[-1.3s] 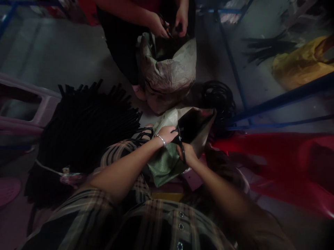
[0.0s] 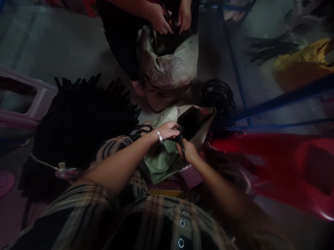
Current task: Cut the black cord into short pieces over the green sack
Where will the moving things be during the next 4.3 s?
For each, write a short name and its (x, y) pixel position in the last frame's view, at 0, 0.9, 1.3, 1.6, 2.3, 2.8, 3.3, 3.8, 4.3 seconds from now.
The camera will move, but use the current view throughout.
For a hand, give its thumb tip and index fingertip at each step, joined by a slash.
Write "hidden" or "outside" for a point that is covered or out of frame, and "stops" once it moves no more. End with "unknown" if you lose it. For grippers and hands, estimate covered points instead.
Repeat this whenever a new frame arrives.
left hand: (179, 134)/(181, 130) (177, 130)/(174, 134) (178, 130)/(175, 133) (178, 128)/(176, 130) (179, 133)/(179, 132) (176, 130)/(177, 130) (176, 130)/(176, 131) (178, 128)/(178, 128) (179, 133)/(179, 131)

